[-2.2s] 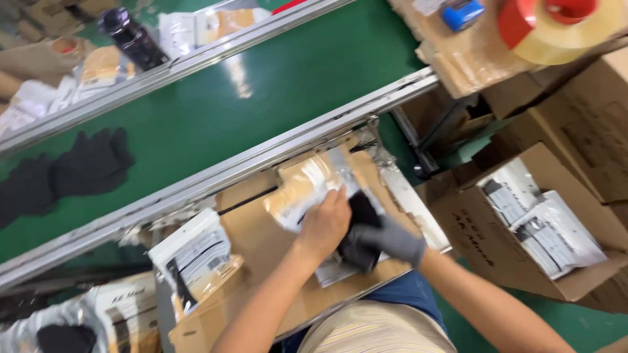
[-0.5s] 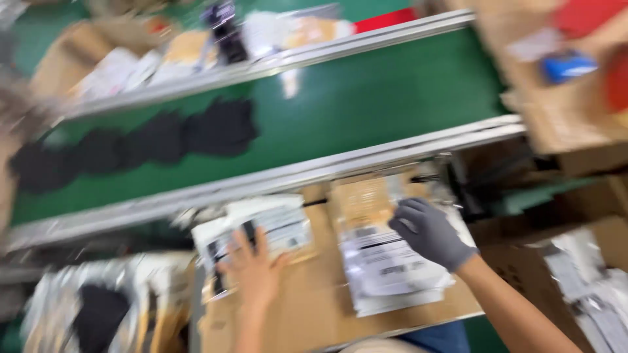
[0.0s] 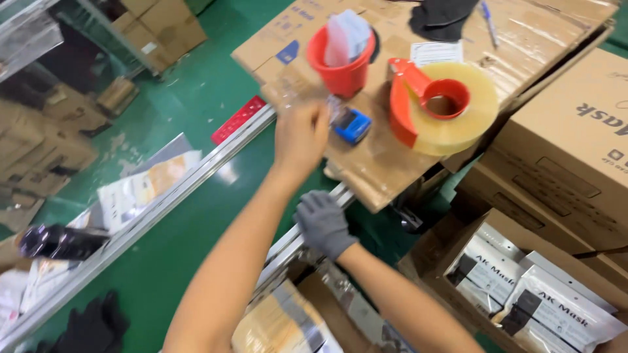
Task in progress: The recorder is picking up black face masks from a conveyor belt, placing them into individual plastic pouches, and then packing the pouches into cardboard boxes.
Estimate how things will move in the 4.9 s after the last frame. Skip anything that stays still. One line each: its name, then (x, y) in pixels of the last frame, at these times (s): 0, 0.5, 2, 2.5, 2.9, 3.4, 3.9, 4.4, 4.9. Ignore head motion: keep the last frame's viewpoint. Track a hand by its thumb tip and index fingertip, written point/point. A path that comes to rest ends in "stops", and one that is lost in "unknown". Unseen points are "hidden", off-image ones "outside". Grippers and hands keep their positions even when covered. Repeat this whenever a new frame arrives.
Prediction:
white paper slip: (350, 34) (346, 42) outside hidden hidden hidden hidden hidden (506, 324)
stack of black masks: (93, 329) (93, 329) (93, 329) (93, 329) (93, 329) (180, 255) (139, 296) (157, 319) (244, 352)
left hand: (325, 112)/(324, 115) (343, 55)/(333, 52) outside outside outside (134, 341)/(101, 319) (136, 334)/(124, 311) outside outside/(180, 348)
right hand: (297, 217)/(300, 210) (306, 214)/(313, 203) (298, 191)/(303, 188) unknown

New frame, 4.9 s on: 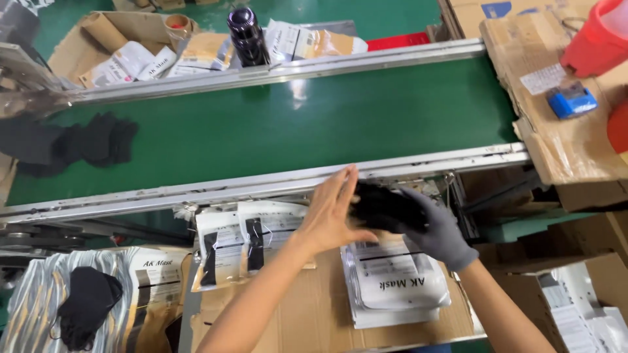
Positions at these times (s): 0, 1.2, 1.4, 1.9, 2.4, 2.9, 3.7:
stack of black masks: (388, 208) (404, 251) (424, 250) (434, 282) (453, 275) (384, 334) hidden
AK Mask plastic pouch: (394, 260) (394, 260) (388, 253) (374, 233) (385, 253) (368, 337) (282, 279)
left hand: (377, 238)/(352, 168) (390, 306)/(389, 293) (395, 293)/(404, 277) (392, 256)/(394, 250) (409, 289)/(416, 271) (403, 308)/(403, 304) (244, 249)/(243, 242)
right hand: (399, 229)/(406, 188) (402, 263)/(398, 241) (417, 249)/(410, 224) (414, 277)/(406, 268) (395, 294)/(397, 280) (365, 349)/(357, 335) (347, 290)/(347, 283)

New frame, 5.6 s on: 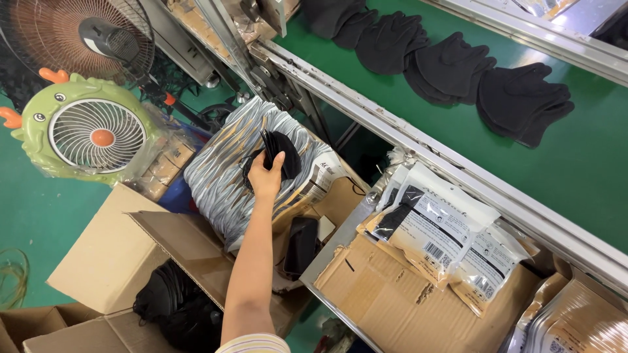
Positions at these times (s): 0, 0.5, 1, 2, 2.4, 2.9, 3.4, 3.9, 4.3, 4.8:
small bunch of black masks: (275, 159) (275, 156) (274, 155) (447, 73) (519, 108) (586, 153) hidden hidden hidden hidden
stack of black masks: (522, 103) (522, 103) (522, 103) (522, 103) (522, 103) outside outside outside outside outside
AK Mask plastic pouch: (579, 324) (579, 324) (579, 324) (579, 324) (579, 324) (579, 324) (579, 324) (579, 324) (514, 305) (544, 302)
left hand: (282, 153)/(267, 150) (284, 152)/(269, 148) (276, 154)/(261, 149) (437, 112)/(449, 88) (490, 139)/(502, 109) (541, 179)/(559, 152) (586, 344)/outside (536, 333)/(612, 305) (478, 339)/(492, 330) (506, 326)/(525, 331)

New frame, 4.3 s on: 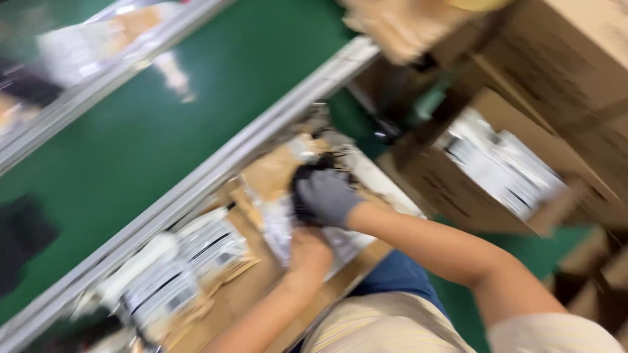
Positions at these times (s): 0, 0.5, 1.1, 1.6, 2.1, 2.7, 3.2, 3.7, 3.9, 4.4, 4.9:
stack of black masks: (314, 191) (342, 214) (330, 246) hidden hidden hidden hidden hidden hidden hidden hidden
AK Mask plastic pouch: (289, 211) (287, 194) (277, 247) (319, 309) (315, 298) (225, 237) hidden hidden hidden hidden hidden
left hand: (316, 250)/(310, 234) (304, 227)/(309, 212) (320, 230)/(313, 208) (338, 268)/(334, 267) (312, 247)/(305, 249) (233, 238)/(206, 210) (518, 182)/(486, 132) (504, 183)/(478, 135) (502, 185)/(473, 147) (459, 178)/(430, 128) (461, 148)/(443, 123)
right hand: (311, 210)/(306, 183) (339, 212)/(325, 187) (329, 226)/(322, 214) (342, 294)/(332, 283) (329, 266)/(330, 258) (461, 210)/(466, 206) (514, 204)/(513, 196) (533, 176)/(540, 153) (493, 157)/(495, 143) (493, 166)/(507, 142) (504, 183)/(535, 172)

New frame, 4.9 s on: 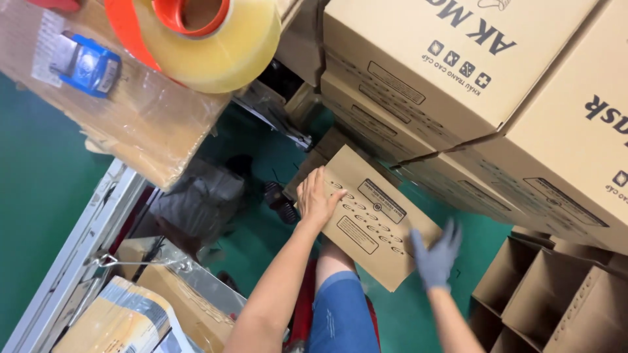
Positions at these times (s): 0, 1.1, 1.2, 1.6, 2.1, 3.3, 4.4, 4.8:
small cardboard box: (368, 216) (348, 206) (348, 205) (342, 208) (345, 213) (355, 203) (374, 197) (302, 217)
orange tape dispenser: (196, 31) (232, 32) (272, 87) (366, 216) (372, 218) (368, 221) (460, 268) (444, 226)
left hand: (345, 193)/(321, 164) (314, 179)/(305, 167) (312, 177)/(303, 165) (307, 172)/(300, 161) (332, 178)/(339, 187) (322, 171)/(310, 165) (415, 265)/(426, 247) (410, 298)/(417, 292)
right hand: (395, 232)/(428, 213) (178, 59)/outside unknown

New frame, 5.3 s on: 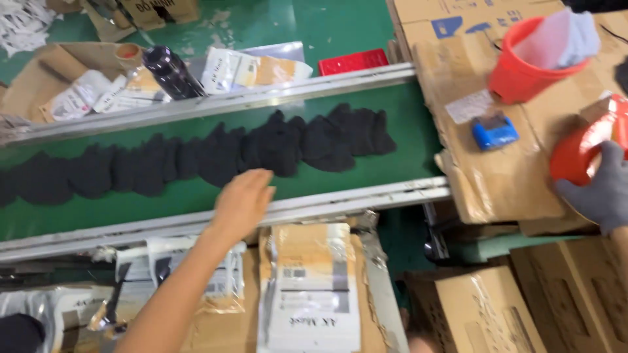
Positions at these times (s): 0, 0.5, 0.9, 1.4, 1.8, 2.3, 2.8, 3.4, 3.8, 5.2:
orange tape dispenser: (594, 147) (500, 136) (500, 136) (500, 136) (500, 136) (500, 136) hidden hidden hidden hidden
stack of black masks: (348, 135) (314, 138) (356, 91) (250, 120) (254, 158) (230, 223) (278, 268) (300, 281) (300, 269) outside
AK Mask plastic pouch: (309, 289) (309, 289) (309, 289) (309, 289) (309, 289) (309, 289) (309, 289) (309, 289) (305, 287) outside
left hand: (281, 193)/(280, 177) (303, 162)/(293, 130) (217, 115)/(192, 75) (236, 158)/(218, 121) (235, 150)/(230, 125) (233, 247)/(227, 197) (286, 288)/(279, 223) (314, 334)/(320, 308) (314, 321)/(319, 306) outside
right hand: (553, 184)/(599, 154) (332, 143)/(357, 125) (390, 103)/(400, 84) (288, 126)/(312, 98) (301, 159)/(313, 139) (291, 243)/(298, 199) (294, 281)/(306, 230) (325, 289)/(311, 252) (335, 285)/(327, 242) outside

